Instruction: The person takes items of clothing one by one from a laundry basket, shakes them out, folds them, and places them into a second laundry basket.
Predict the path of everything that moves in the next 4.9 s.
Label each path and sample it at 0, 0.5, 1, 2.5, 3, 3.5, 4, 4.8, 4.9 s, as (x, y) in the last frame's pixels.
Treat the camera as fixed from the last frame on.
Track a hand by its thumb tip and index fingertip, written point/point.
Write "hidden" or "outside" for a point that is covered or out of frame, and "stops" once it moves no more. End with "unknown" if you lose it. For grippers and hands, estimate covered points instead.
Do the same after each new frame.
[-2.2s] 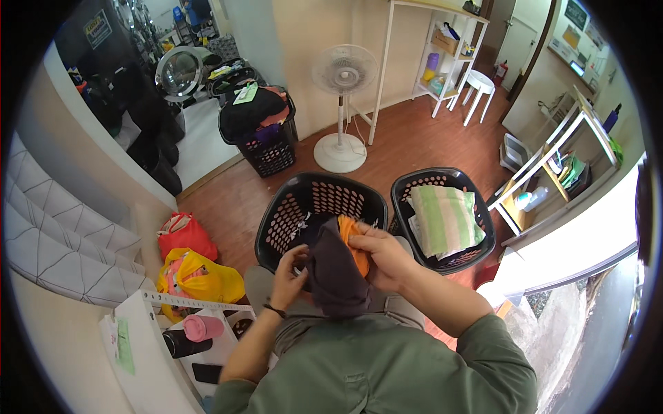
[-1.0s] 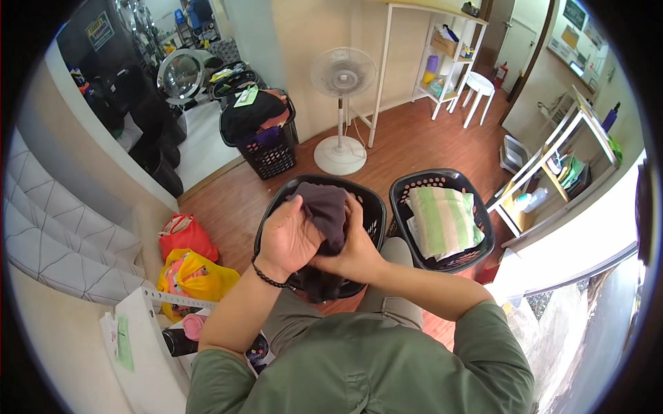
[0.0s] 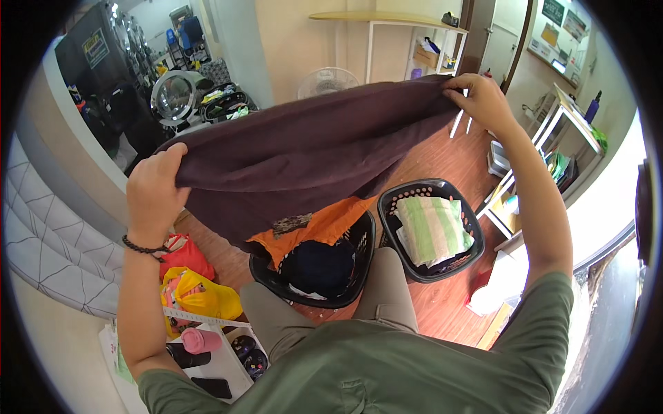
brown and orange shirt: (306, 166) (301, 198) (303, 214) (352, 267) (330, 222) (309, 215) (329, 276) (335, 290) (331, 290)
left hand: (187, 179)/(188, 156) (159, 206)/(153, 201) (172, 214)/(169, 208) (268, 276)/(268, 262) (194, 223)/(192, 209) (175, 196)/(175, 194) (224, 317)/(220, 308) (259, 263)/(248, 257) (257, 261)/(247, 257)
right hand: (458, 92)/(448, 86) (460, 101)/(464, 96) (408, 104)/(416, 99) (426, 259)/(424, 243) (457, 152)/(443, 158) (429, 152)/(428, 147) (427, 272)/(429, 264) (371, 247)/(371, 234) (365, 240)/(364, 227)

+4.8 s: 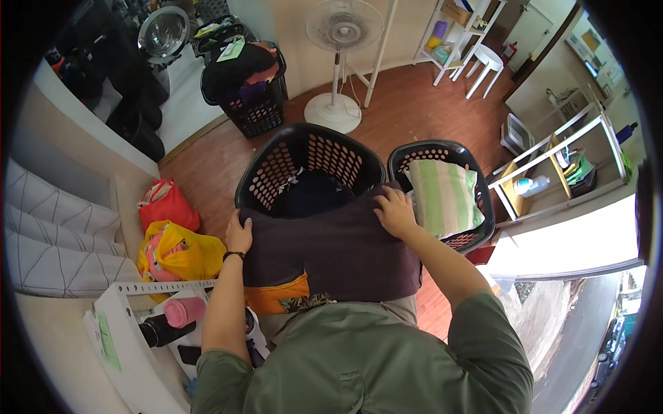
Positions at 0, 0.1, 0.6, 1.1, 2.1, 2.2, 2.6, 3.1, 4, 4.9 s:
brown and orange shirt: (329, 257) (325, 256) (324, 252) (327, 272) (341, 261) (339, 260) (378, 253) (382, 251) (445, 171) (427, 182)
left hand: (244, 222)/(233, 214) (242, 218)/(232, 213) (222, 222)/(226, 218) (219, 271)/(220, 266) (267, 239)/(273, 233) (265, 241)/(270, 234) (284, 237)/(292, 228) (364, 241)/(367, 237) (269, 239)/(265, 228) (263, 238)/(254, 226)
right hand: (375, 211)/(376, 196) (368, 202)/(368, 187) (404, 209)/(401, 202) (412, 266)/(413, 260) (393, 257)/(401, 240) (399, 252)/(415, 235) (453, 245)/(451, 236) (396, 260)/(396, 241) (462, 196)/(468, 188) (416, 183)/(433, 172)

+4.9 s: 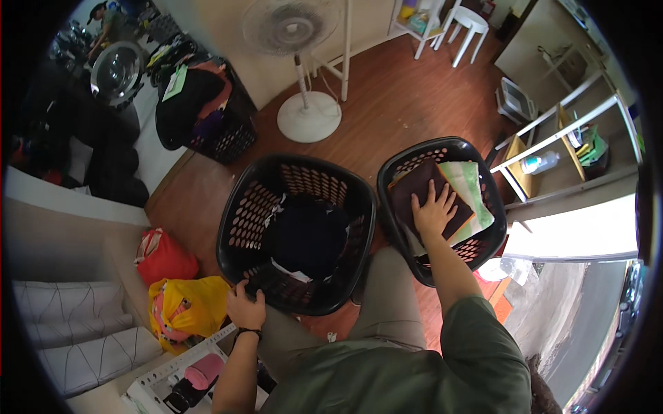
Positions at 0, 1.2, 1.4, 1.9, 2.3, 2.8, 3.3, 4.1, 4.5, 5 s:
brown and orange shirt: (427, 199) (435, 211) stops
navy blue garment: (307, 236) (256, 281) (302, 287) (306, 325) (318, 356) (294, 348) (268, 290) (291, 337) (333, 321) (321, 300)
left hand: (257, 293)/(245, 283) (264, 296)/(250, 282) (262, 299)/(262, 290) (288, 315)/(283, 286) (289, 355)/(284, 341) (207, 335)/(207, 322) (109, 289)/(106, 280) (109, 341)/(102, 344) (175, 304)/(201, 284) (233, 316)/(224, 287)
right hand: (415, 199)/(433, 183) (256, 284)/(254, 277) (322, 248)/(322, 226) (317, 333)/(313, 306) (323, 346)/(314, 328) (344, 297)/(325, 293) (451, 162)/(441, 141) (536, 216)/(545, 213) (483, 224)/(442, 226) (436, 267)/(429, 243)

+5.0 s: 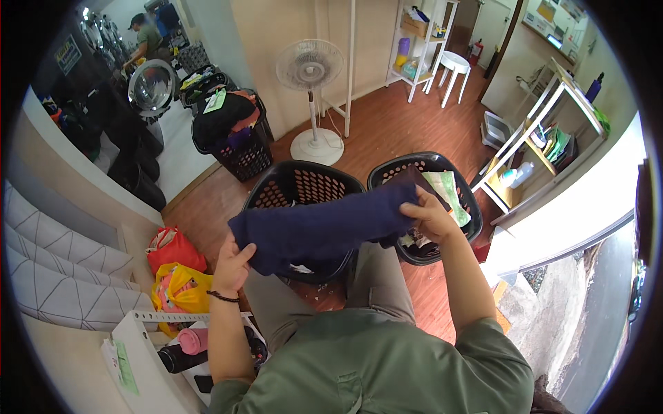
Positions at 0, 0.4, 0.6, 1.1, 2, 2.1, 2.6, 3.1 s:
navy blue garment: (323, 228) (325, 228) (331, 230) (356, 255) (430, 198) (426, 202) (417, 192) (424, 202)
black shorts with white and purple flames: (305, 221) (305, 221) (305, 221) (305, 221) (305, 221) (305, 221) (305, 221) (311, 235)
left hand: (252, 242)/(250, 222) (229, 240)/(221, 218) (213, 228)/(211, 225) (347, 253)/(347, 239) (381, 197)/(392, 200) (381, 197)/(390, 199) (346, 200)/(347, 192) (306, 259)/(301, 248)
right hand: (406, 201)/(402, 191) (425, 195)/(426, 179) (440, 182)/(440, 180) (361, 264)/(359, 229) (433, 236)/(430, 222) (425, 239)/(425, 226) (420, 196)/(434, 179) (401, 205)/(414, 186)

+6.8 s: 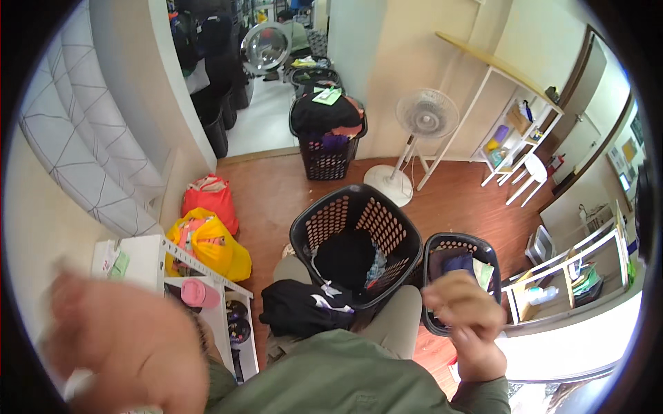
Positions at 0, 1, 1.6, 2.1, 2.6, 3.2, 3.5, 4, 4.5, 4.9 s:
black shorts with white and purple flames: (306, 307) (398, 282) (402, 281) (400, 252) (417, 266) (418, 277) (442, 271) (406, 311) (435, 294) (483, 279)
right hand: (444, 331)/(434, 311) (400, 268)/(400, 247) (465, 231)/(455, 229) (465, 238)/(479, 232) (434, 246)/(436, 228) (444, 253)/(447, 235) (447, 325)/(450, 304) (415, 316)/(431, 299) (456, 284)/(453, 284) (467, 278)/(478, 265)

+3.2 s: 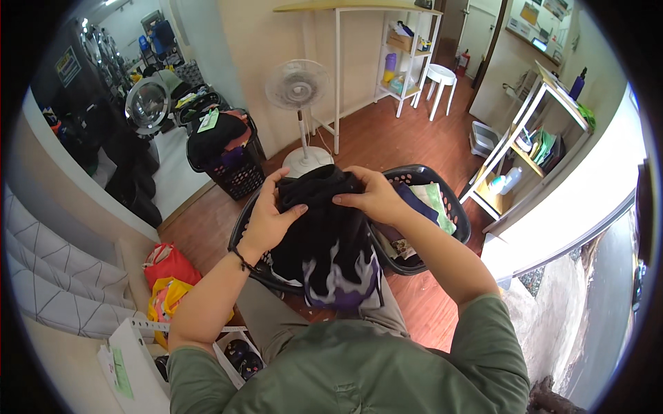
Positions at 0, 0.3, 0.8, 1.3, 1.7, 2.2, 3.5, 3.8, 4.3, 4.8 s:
black shorts with white and purple flames: (326, 238) (347, 219) (362, 269) (382, 238) (424, 199) (407, 213) stops
black garment: (299, 252) (299, 252) (299, 252) (299, 252) (299, 252) (302, 256) (333, 229) (292, 275) (312, 274) (307, 277)
left hand: (305, 207)/(292, 172) (324, 275)/(335, 257) (340, 273)/(336, 265) (292, 267)/(289, 259) (261, 283)/(258, 274) (265, 273)/(264, 272) (260, 257)/(261, 254) (241, 243)/(261, 238) (296, 274)/(288, 262) (293, 228)/(292, 225)
right hand: (338, 203)/(335, 184) (386, 266)/(374, 246) (372, 269)/(378, 246) (393, 219)/(393, 220) (404, 207)/(409, 190) (313, 272)/(314, 268) (381, 146)/(362, 158) (319, 264)/(315, 223) (311, 257)/(304, 250) (310, 258)/(303, 235)

